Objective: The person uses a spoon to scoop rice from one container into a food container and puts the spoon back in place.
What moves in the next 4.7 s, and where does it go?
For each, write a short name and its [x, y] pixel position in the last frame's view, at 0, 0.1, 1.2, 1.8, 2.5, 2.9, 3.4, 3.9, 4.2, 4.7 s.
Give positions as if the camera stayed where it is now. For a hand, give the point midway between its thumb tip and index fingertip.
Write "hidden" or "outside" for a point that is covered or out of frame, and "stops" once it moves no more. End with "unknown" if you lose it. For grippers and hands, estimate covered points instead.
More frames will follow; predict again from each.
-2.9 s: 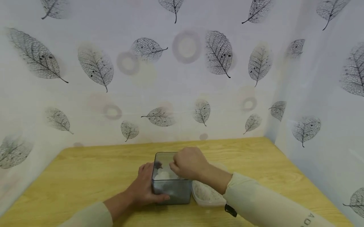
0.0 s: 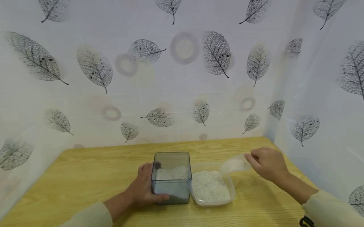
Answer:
translucent white plastic scoop: [235, 165] [235, 165] [191, 145] [167, 172] [166, 172] [166, 171] [169, 167] [173, 163] [179, 157] [196, 149]
right hand: [253, 161] [254, 160] [208, 140] [177, 170] [174, 168] [175, 166] [183, 161] [192, 158] [198, 153] [216, 146]

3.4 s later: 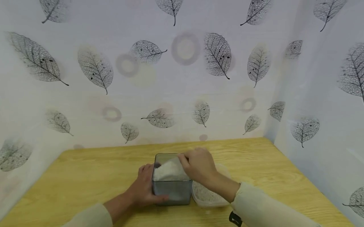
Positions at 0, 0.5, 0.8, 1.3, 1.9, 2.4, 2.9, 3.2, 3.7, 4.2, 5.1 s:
translucent white plastic scoop: [170, 168] [174, 165] [180, 158] [197, 151] [218, 160] [211, 176] [228, 173] [209, 152] [177, 163] [167, 174] [166, 174]
right hand: [184, 162] [193, 159] [199, 154] [217, 147] [236, 158] [227, 167] [234, 162] [226, 147] [189, 157] [171, 168] [170, 170]

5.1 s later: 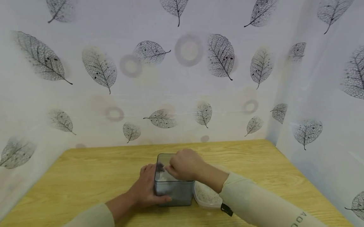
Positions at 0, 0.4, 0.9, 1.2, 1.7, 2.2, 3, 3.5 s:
translucent white plastic scoop: [168, 175] [170, 174] [178, 169] [180, 166] [199, 153] [223, 166] [210, 152] [177, 171]
right hand: [172, 170] [175, 167] [190, 161] [196, 156] [216, 148] [237, 159] [228, 148] [195, 154]

